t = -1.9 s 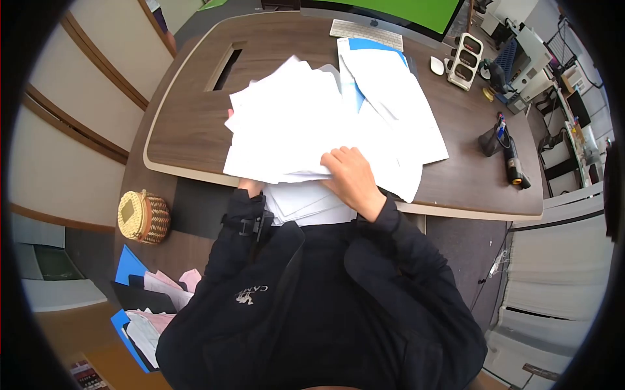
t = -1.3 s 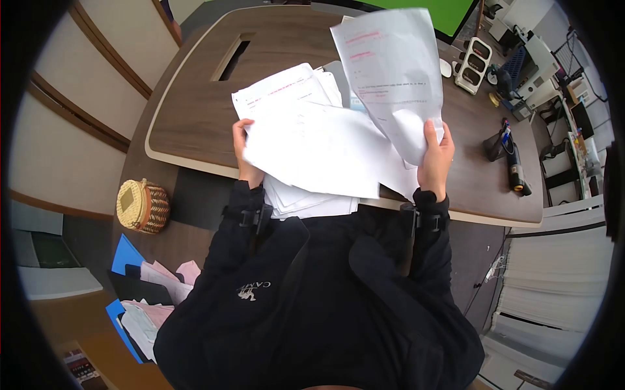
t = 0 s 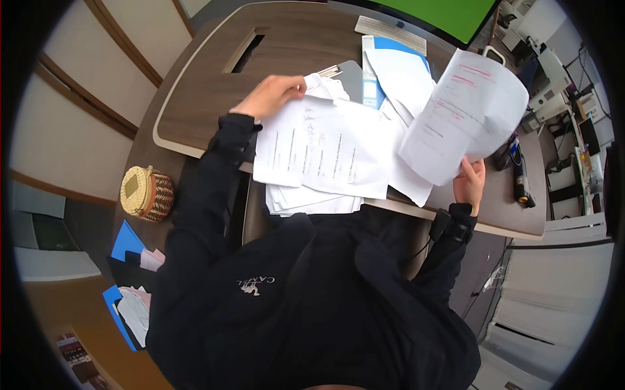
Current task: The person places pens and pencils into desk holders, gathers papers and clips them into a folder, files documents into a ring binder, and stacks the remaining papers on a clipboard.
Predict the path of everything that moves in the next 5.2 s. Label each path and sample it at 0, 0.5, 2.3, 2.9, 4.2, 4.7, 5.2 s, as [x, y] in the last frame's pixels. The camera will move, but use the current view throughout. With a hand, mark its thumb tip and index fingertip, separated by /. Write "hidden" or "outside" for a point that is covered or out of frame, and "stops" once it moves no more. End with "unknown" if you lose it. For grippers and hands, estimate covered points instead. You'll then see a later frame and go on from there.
thick stack of white papers: [308, 156] [297, 173] [321, 157] [321, 157] [309, 150] [313, 151] [312, 144]
sheet with red headings: [462, 115] [340, 127] [324, 142] hidden hidden hidden hidden
stapled white pages: [402, 97] [402, 97] [448, 148] [387, 138] [364, 143] [376, 146] [319, 135]
left hand: [301, 94]/[299, 90] [319, 65]/[326, 63] [349, 96]/[337, 56] [319, 109]/[328, 64] [275, 100]/[277, 99] [273, 103]/[276, 102] [286, 98]/[291, 98]
right hand: [465, 159]/[467, 142] [400, 143]/[396, 135] [491, 128]/[474, 118] [451, 143]/[458, 144] [433, 145]/[447, 142] [446, 131]/[465, 115] [299, 176]/[295, 135]

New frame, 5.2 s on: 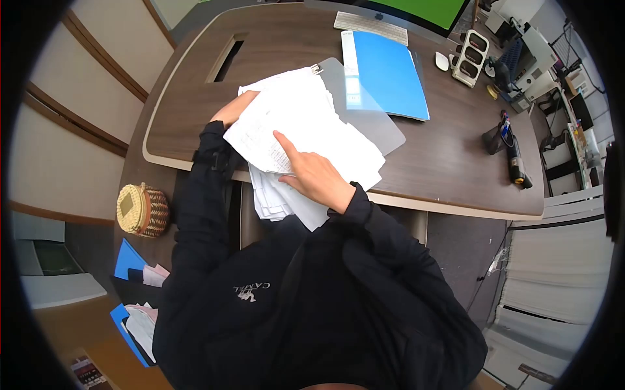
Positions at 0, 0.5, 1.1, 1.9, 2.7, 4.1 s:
thick stack of white papers: [298, 146] [298, 145] [337, 136] [295, 140] [247, 159] [359, 71]
stapled white pages: [305, 136] [298, 142] [342, 131] [296, 135] [248, 159] [363, 76]
creased mostly blank white sheet: hidden hidden [238, 123] [218, 161] [206, 202] [266, 137]
left hand: [268, 103]/[274, 101] [276, 101]/[277, 98] [211, 76]/[219, 69] [203, 119]/[201, 106] [202, 99]/[212, 97] [238, 111]/[212, 87]
right hand: [288, 179]/[279, 139] [331, 126]/[346, 99] [375, 127]/[379, 120] [319, 130]/[343, 122] [272, 147]/[281, 121] [392, 78]/[393, 69]

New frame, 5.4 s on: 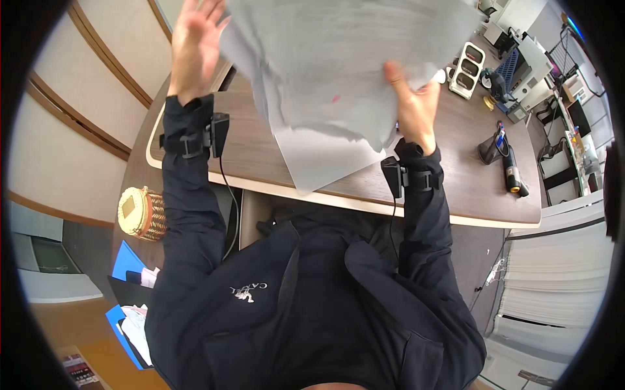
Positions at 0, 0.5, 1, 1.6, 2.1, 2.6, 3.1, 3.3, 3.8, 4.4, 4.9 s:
thick stack of white papers: [337, 58] [333, 89] [328, 89] [314, 106] [313, 129] [319, 145] [315, 122] [314, 118] [313, 130] [332, 125] [318, 113]
stapled white pages: [337, 63] [331, 103] [326, 104] [342, 130] [327, 143] [320, 136] [315, 129] [314, 118] [313, 146] [332, 125] [318, 113]
left hand: [214, 19]/outside [295, 84]/[292, 74] [293, 83]/[283, 66] [259, 89]/[196, 14] [273, 120]/[264, 101] [244, 132]/[250, 120] [270, 129]/[266, 113] [274, 135]/[270, 115] [261, 121]/[257, 108] [246, 103]/[234, 96] [283, 117]/[285, 113]
right hand: [387, 66]/[387, 64] [365, 109]/[378, 93] [348, 115]/[356, 98] [363, 91]/[355, 78] [344, 124]/[345, 79] [379, 132]/[386, 104] [364, 145]/[366, 132] [368, 138]/[371, 124] [367, 142]/[368, 129] [371, 145]/[370, 139] [342, 165]/[347, 152]

